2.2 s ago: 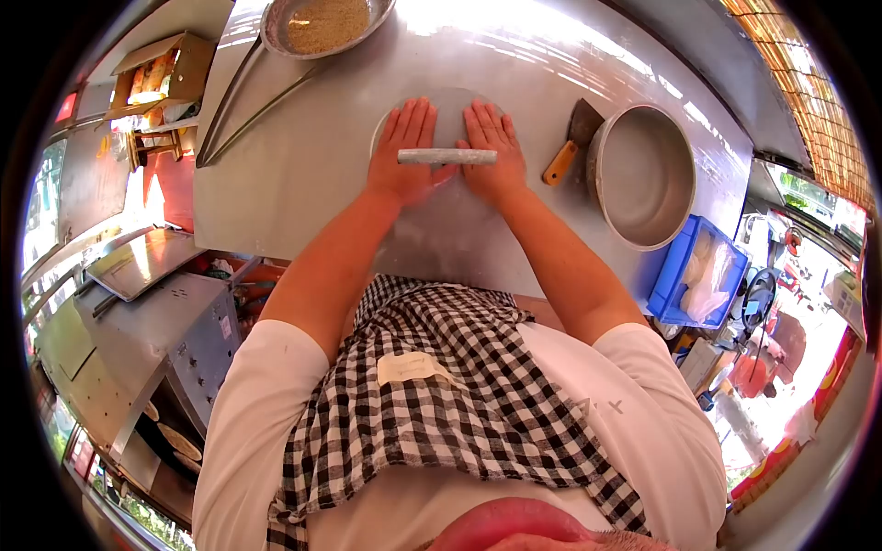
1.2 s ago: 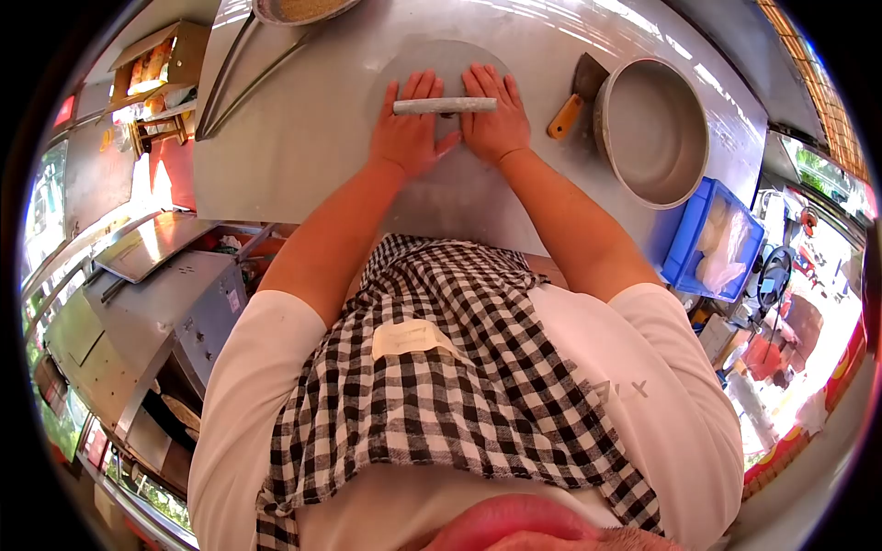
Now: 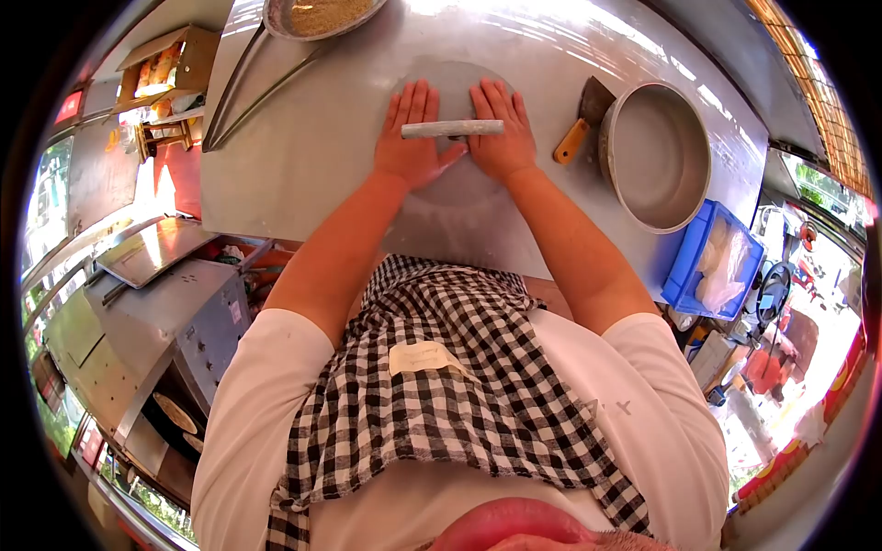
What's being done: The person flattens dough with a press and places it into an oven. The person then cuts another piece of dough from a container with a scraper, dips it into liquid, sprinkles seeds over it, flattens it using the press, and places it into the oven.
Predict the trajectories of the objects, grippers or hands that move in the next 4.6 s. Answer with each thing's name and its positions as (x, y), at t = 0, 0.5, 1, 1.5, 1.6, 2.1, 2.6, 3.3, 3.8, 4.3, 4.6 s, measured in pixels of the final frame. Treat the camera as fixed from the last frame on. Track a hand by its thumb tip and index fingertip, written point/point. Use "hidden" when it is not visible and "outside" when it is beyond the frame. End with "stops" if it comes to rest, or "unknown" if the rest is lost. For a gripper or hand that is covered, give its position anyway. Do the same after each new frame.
round metal dough press with handle: (452, 134) (452, 134) (452, 130) (452, 129) (455, 128) (374, 69) (294, 184) stops
left hand: (459, 146)/(432, 90) (460, 145)/(433, 87) (429, 150)/(409, 97) (462, 141)/(461, 113) (463, 132)/(457, 119) (357, 82)/(341, 73) (281, 194)/(267, 188) (487, 221)/(496, 172) (434, 187)/(408, 137) (405, 183)/(381, 143) (394, 179)/(367, 144)
right hand: (469, 120)/(475, 90) (470, 120)/(473, 87) (470, 119)/(474, 85) (481, 119)/(486, 86) (495, 124)/(504, 92) (548, 160)/(560, 137) (516, 149)/(527, 137) (510, 139)/(522, 134) (501, 124)/(514, 117) (491, 120)/(499, 117) (493, 109)/(494, 116)

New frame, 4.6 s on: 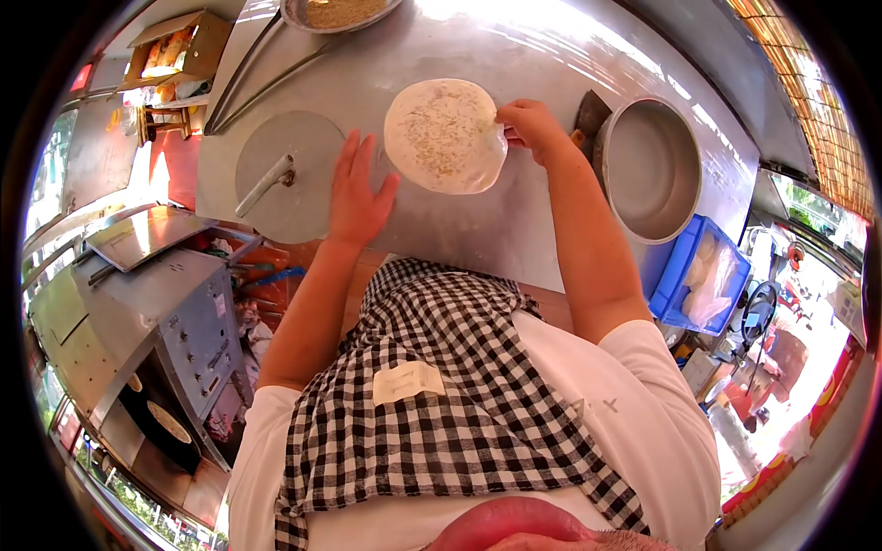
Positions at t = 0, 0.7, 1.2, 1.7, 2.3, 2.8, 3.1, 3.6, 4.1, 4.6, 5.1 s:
flat seeded dough round: (445, 135) (387, 163) (375, 235) (282, 324) (216, 494) (162, 482) (163, 489) (168, 462) (167, 463) (168, 455) (164, 473)
left hand: (392, 174)/(369, 137) (396, 161)/(406, 148) (416, 228)/(414, 217) (296, 315)/(290, 316) (213, 475)/(204, 472) (162, 473)/(151, 467) (159, 474)/(158, 473) (168, 440)/(156, 435) (164, 441)/(155, 441) (162, 436)/(155, 438) (189, 456)/(174, 459)
right hand: (494, 114)/(495, 121) (376, 212)/(390, 204) (396, 308)/(387, 286) (353, 380)/(336, 366) (275, 425)/(265, 414) (201, 411)/(198, 404) (190, 423)/(185, 414) (193, 440)/(189, 429) (192, 442)/(188, 432) (191, 439)/(186, 428) (196, 432)/(191, 421)

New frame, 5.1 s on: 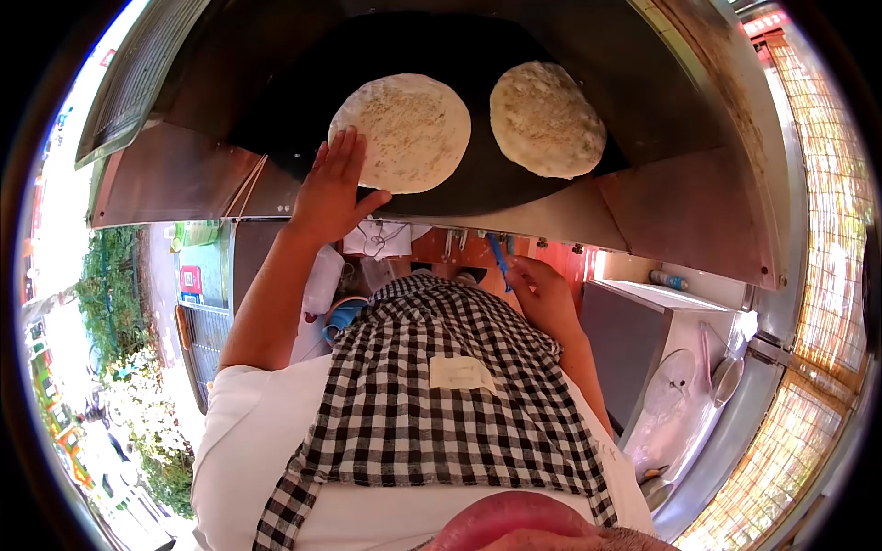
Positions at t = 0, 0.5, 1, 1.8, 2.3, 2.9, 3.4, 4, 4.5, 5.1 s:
flat seeded dough round: (400, 134) (408, 135) (500, 130) stops
left hand: (384, 187)/(360, 132) (405, 230)/(398, 167) (391, 194)/(359, 134) (444, 155)/(432, 99) (511, 215)/(514, 153) (478, 209)/(474, 146) (520, 227)/(525, 168) (479, 200)/(463, 137) (520, 305)/(533, 264) (552, 399)/(567, 372)
right hand: (512, 275)/(514, 259) (511, 276)/(516, 261) (519, 282)/(522, 266) (523, 289)/(525, 272) (527, 292)/(527, 274) (540, 293)/(539, 275) (549, 305)/(550, 290) (513, 354)/(520, 339) (546, 399)/(554, 387) (599, 444)/(603, 435)

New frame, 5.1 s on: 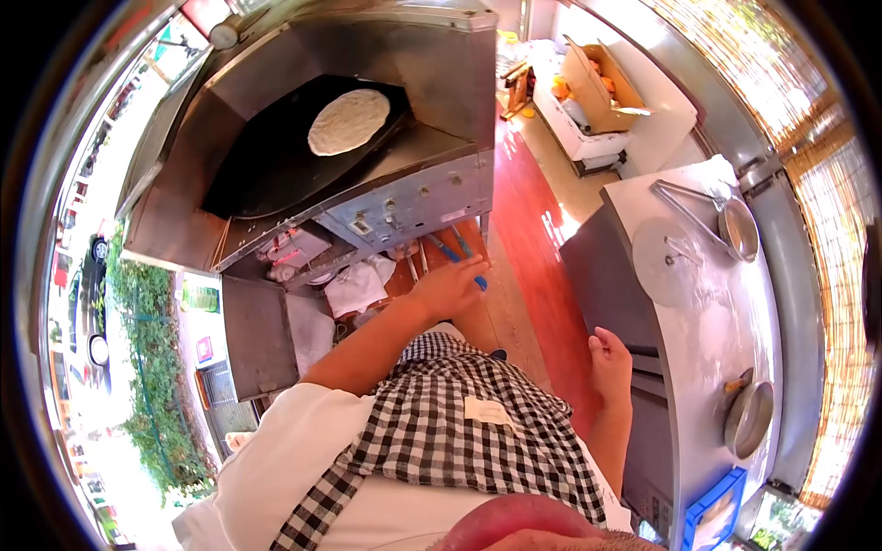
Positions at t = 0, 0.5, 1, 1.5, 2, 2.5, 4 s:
scraper with orange handle: (739, 382) (739, 382) (739, 382) (739, 382) (739, 382) (730, 378) (759, 427)
left hand: (480, 296)/(484, 266) (496, 283)/(509, 262) (586, 322)/(602, 308) (665, 385)/(677, 374) (718, 368)/(721, 356) (722, 375)/(723, 358) (746, 424)/(740, 412)
right hand: (592, 339)/(596, 330) (598, 354)/(603, 350) (626, 425)/(628, 422) (663, 482)/(662, 478) (680, 491)/(675, 488) (691, 506)/(685, 505) (723, 482)/(720, 481)

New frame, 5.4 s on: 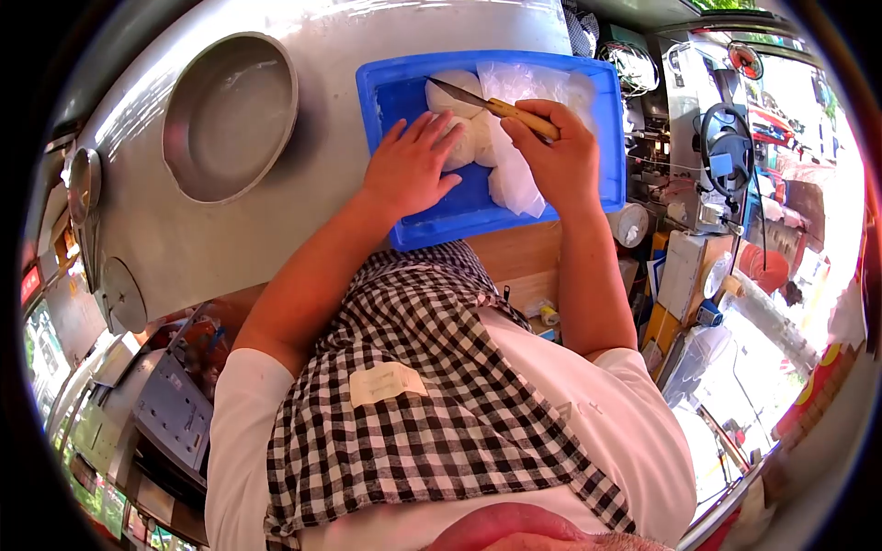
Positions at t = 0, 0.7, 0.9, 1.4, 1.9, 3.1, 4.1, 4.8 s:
scraper with orange handle: (492, 106) (461, 103) (458, 102) (456, 98) (458, 105) (453, 108) (536, 137) (527, 150)
left hand: (451, 175)/(458, 126) (452, 179)/(462, 126) (452, 177)/(462, 126) (453, 177)/(459, 133) (456, 172)/(452, 147) (454, 173)/(445, 157) (458, 188)/(475, 149) (455, 183)/(473, 149)
right hand: (509, 122)/(520, 109) (472, 107)/(479, 91) (466, 104)/(474, 89) (465, 99)/(471, 84) (466, 108)/(471, 94) (460, 111)/(465, 96) (547, 128)/(558, 129) (536, 144)/(546, 146)

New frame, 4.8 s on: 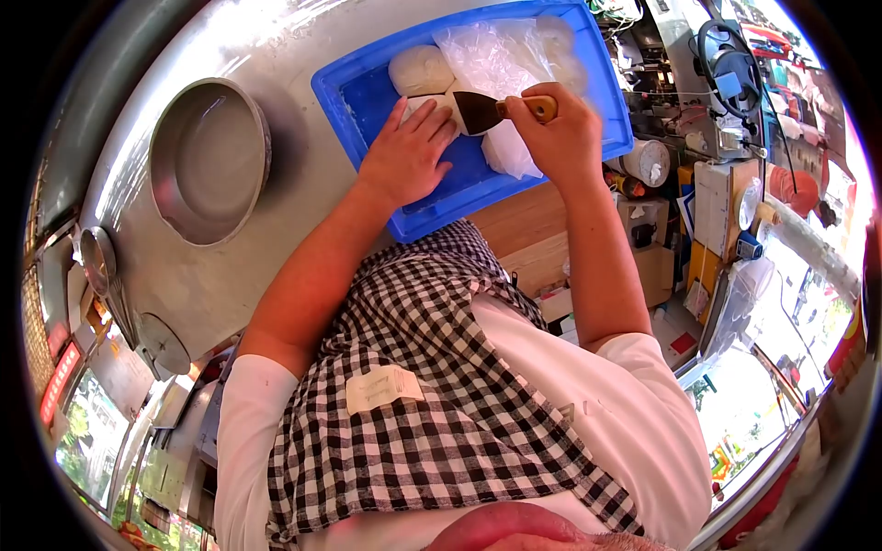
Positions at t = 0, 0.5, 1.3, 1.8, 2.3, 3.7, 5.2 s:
scraper with orange handle: (502, 110) (496, 108) (495, 106) (484, 107) (486, 108) (490, 103) (426, 121)
white dough ball: (431, 117) (427, 118) (427, 118) (425, 119) (425, 119) (425, 121) (380, 115)
left hand: (445, 162)/(454, 122) (440, 152)/(443, 124) (436, 163)/(444, 138) (431, 159)/(431, 141) (433, 159)/(430, 141) (433, 155)/(428, 144) (398, 123)/(361, 98)
right hand: (512, 100)/(525, 100) (504, 99)/(518, 96) (502, 97)/(517, 93) (490, 100)/(505, 97) (491, 99)/(507, 96) (499, 91)/(507, 93) (427, 116)/(441, 112)

